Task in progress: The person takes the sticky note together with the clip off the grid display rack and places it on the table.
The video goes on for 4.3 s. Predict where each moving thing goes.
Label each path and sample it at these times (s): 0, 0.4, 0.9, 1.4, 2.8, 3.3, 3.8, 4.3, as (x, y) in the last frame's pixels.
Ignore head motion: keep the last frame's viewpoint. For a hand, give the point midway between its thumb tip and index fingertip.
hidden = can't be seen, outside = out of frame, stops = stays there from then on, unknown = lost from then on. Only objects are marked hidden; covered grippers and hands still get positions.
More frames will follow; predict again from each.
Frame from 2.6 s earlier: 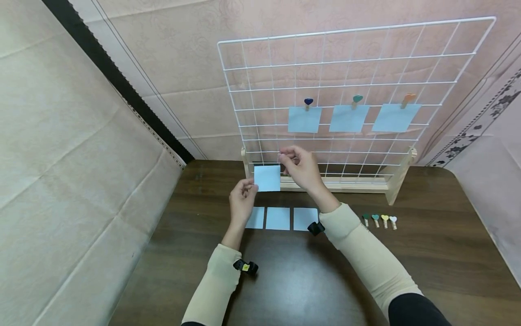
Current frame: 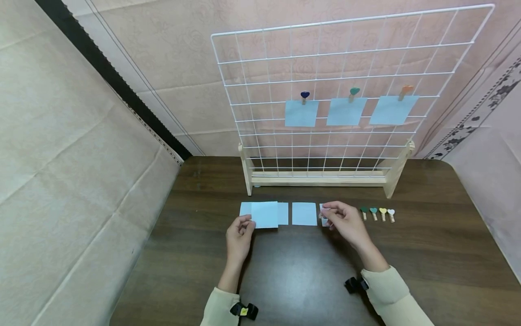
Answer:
light blue sticky note: (265, 215) (263, 216) (261, 219) (258, 223) (249, 232) stops
pink heart clip: (322, 215) (330, 216) (343, 218) (355, 223) (363, 226) stops
left hand: (252, 219) (250, 222) (247, 224) (244, 228) (234, 235) stops
right hand: (321, 209) (330, 211) (343, 213) (354, 217) (360, 223) (360, 223) (363, 222) (365, 223)

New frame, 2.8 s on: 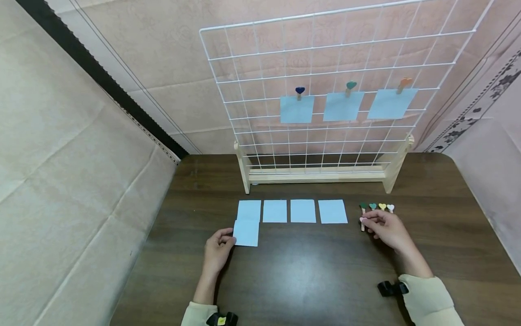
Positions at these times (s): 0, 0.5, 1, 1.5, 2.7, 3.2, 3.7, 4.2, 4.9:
left hand: (232, 234) (234, 238) (235, 238) (234, 238) (235, 231) (241, 225) (248, 216) (256, 210) (262, 192)
right hand: (360, 219) (359, 219) (363, 218) (365, 219) (360, 208) (353, 206) (343, 202) (337, 192) (326, 177)

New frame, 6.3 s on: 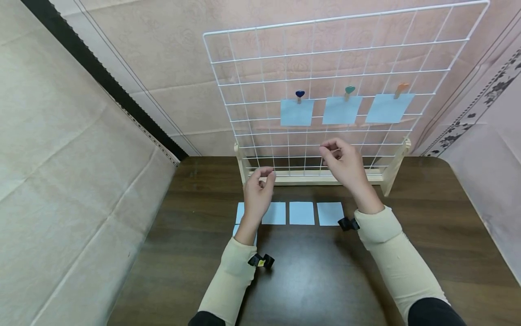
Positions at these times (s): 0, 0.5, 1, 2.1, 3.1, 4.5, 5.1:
light blue sticky note: (297, 112) (297, 112) (297, 112) (297, 112) (295, 114) (289, 118) (278, 121)
left hand: (273, 171) (270, 161) (273, 150) (279, 126) (284, 120) (275, 124) (266, 128)
right hand: (318, 148) (316, 138) (310, 123) (301, 92) (295, 92) (298, 89) (299, 95)

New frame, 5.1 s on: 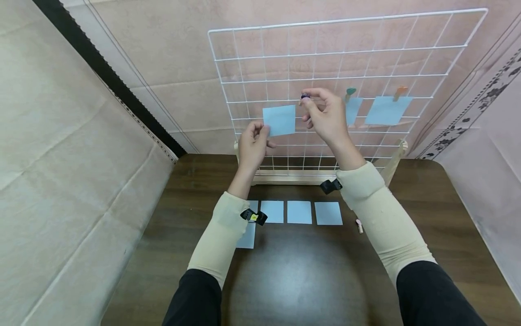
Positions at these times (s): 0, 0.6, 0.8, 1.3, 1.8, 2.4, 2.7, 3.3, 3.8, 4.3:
light blue sticky note: (279, 120) (279, 125) (278, 127) (277, 137) (274, 149) (275, 158) (276, 161) (274, 168) (273, 176) (273, 185)
dark blue heart clip: (304, 99) (312, 105) (313, 108) (318, 120) (324, 129) (332, 142) (337, 147) (344, 159) (353, 170) (362, 178)
left hand: (267, 127) (266, 130) (265, 132) (264, 143) (262, 154) (262, 162) (263, 164) (262, 171) (261, 180) (262, 189)
right hand: (301, 95) (309, 101) (311, 104) (315, 116) (320, 125) (329, 138) (334, 144) (342, 156) (351, 167) (359, 176)

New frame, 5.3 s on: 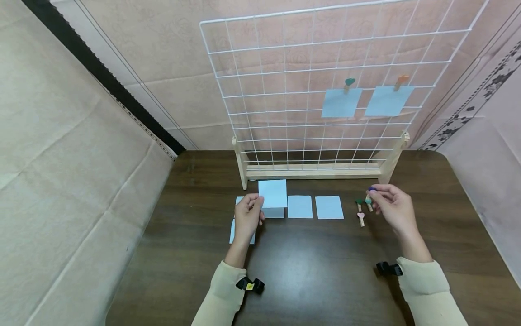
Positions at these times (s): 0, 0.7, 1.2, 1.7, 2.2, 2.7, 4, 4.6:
light blue sticky note: (273, 194) (273, 204) (271, 211) (270, 219) (269, 224) (271, 228) stops
dark blue heart clip: (371, 191) (372, 201) (372, 206) (372, 211) (372, 214) (370, 217) stops
left hand: (261, 197) (262, 206) (259, 213) (258, 220) (258, 224) (259, 228) stops
right hand: (368, 190) (372, 200) (371, 204) (369, 209) (369, 212) stops

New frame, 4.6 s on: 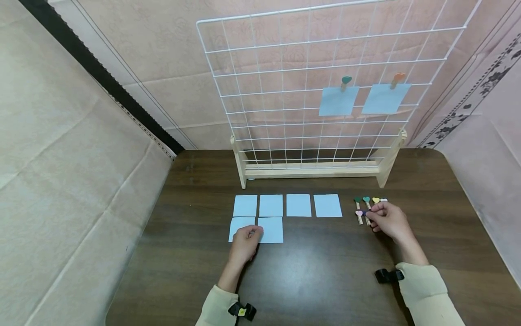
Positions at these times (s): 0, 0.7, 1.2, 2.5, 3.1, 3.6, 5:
left hand: (261, 229) (264, 224) (275, 207) (294, 149) (303, 134) (310, 118) (317, 106)
right hand: (367, 213) (368, 204) (361, 183) (352, 109) (352, 92) (350, 85) (341, 76)

